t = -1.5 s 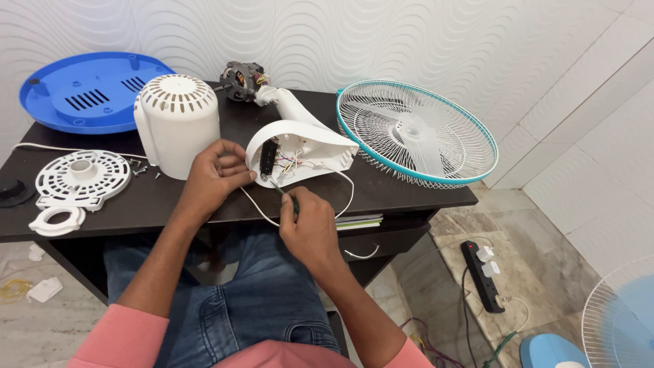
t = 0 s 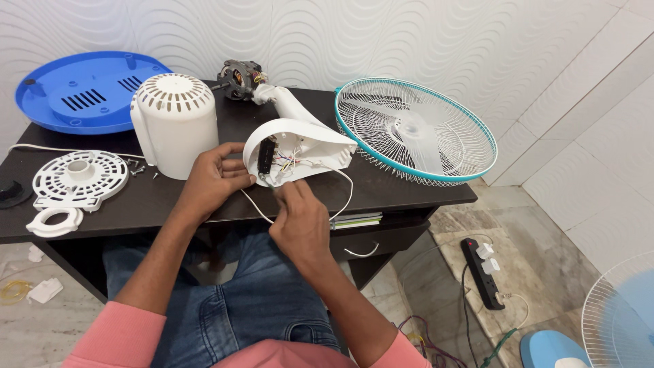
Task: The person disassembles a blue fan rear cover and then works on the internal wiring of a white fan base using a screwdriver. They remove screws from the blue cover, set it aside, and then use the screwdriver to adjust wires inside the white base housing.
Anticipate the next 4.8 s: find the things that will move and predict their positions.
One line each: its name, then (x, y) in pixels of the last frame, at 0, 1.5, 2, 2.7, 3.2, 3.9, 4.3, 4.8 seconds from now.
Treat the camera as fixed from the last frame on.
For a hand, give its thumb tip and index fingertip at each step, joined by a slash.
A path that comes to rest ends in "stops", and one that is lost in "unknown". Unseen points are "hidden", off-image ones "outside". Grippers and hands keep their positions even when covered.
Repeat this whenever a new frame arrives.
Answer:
green-handled screwdriver: (277, 194) (282, 194) (282, 193) (265, 176) stops
right hand: (280, 200)/(281, 194) (282, 198)/(287, 196) (284, 199)/(286, 191) (264, 178)/(268, 175) (262, 178)/(272, 180) (265, 176)/(272, 177) stops

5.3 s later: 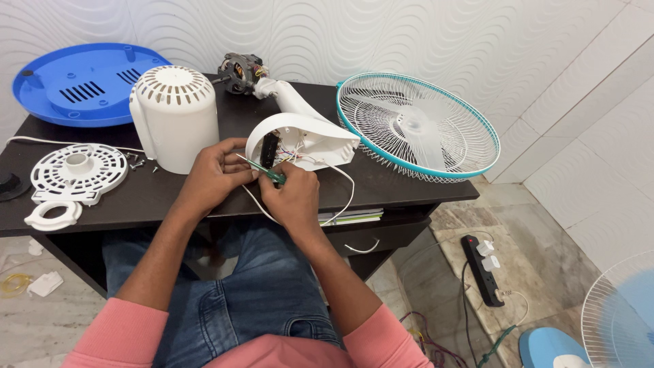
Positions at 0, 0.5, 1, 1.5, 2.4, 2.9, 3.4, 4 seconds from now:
green-handled screwdriver: (264, 170) (265, 169) (265, 169) (271, 170) (161, 170) (138, 166) (216, 108) (294, 102)
white fan base housing: (301, 139) (302, 139) (301, 139) (300, 140) (277, 136) stops
white vented motor cover: (175, 118) (175, 118) (175, 118) (175, 118) (175, 118) (175, 118) (177, 112) (199, 108)
left hand: (257, 172)/(256, 145) (256, 173)/(257, 145) (257, 173)/(257, 146) (256, 173)/(257, 145) (126, 190)/(96, 157) (124, 174)/(100, 141) (163, 151)/(104, 89) (203, 145)/(135, 86)
right hand: (263, 172)/(272, 172) (266, 172)/(272, 172) (267, 174)/(272, 173) (265, 174)/(275, 172) (165, 173)/(166, 164) (152, 168)/(150, 161) (198, 112)/(220, 121) (309, 103)/(291, 121)

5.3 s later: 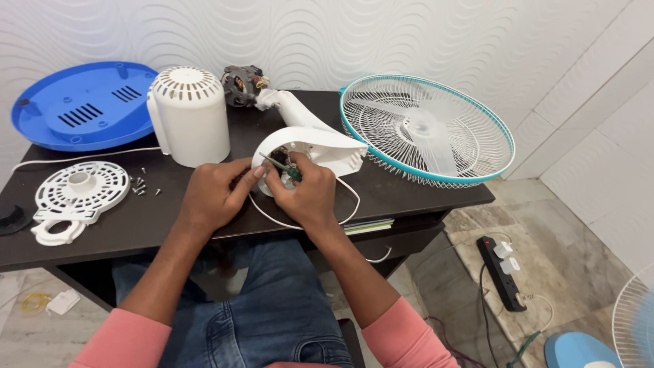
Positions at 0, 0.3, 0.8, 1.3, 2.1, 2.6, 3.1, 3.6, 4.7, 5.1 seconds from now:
green-handled screwdriver: (283, 168) (288, 164) (316, 167) (320, 162) (317, 162) (327, 159) (318, 158) (318, 155) (309, 159) (306, 158)
black switch block with white buttons: (279, 162) (283, 161) (298, 176) (295, 171) (291, 173) stops
left hand: (260, 170)/(259, 162) (258, 170)/(254, 163) (256, 170)/(238, 155) (282, 199)/(271, 185) (273, 195)/(272, 180) (276, 196)/(271, 178) (276, 194)/(276, 171) (276, 194)/(280, 162) (270, 192)/(285, 165) (259, 198)/(284, 163)
right hand: (267, 166)/(282, 158) (275, 165)/(283, 158) (309, 178)/(296, 166) (315, 164)/(290, 159) (304, 169)/(296, 172) (313, 166)/(306, 174) (310, 165)/(293, 160) (311, 163)/(294, 157) (302, 167)/(289, 163) (302, 164)/(293, 171)

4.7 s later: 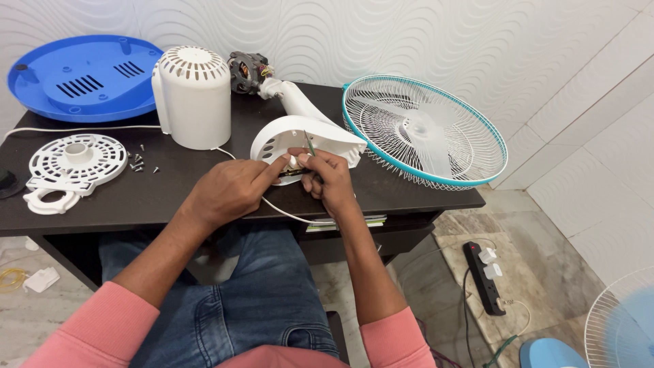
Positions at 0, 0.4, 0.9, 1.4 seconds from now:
left hand: (272, 180)/(289, 154) (260, 185)/(289, 152) (252, 175)/(276, 144) (266, 170)/(274, 143)

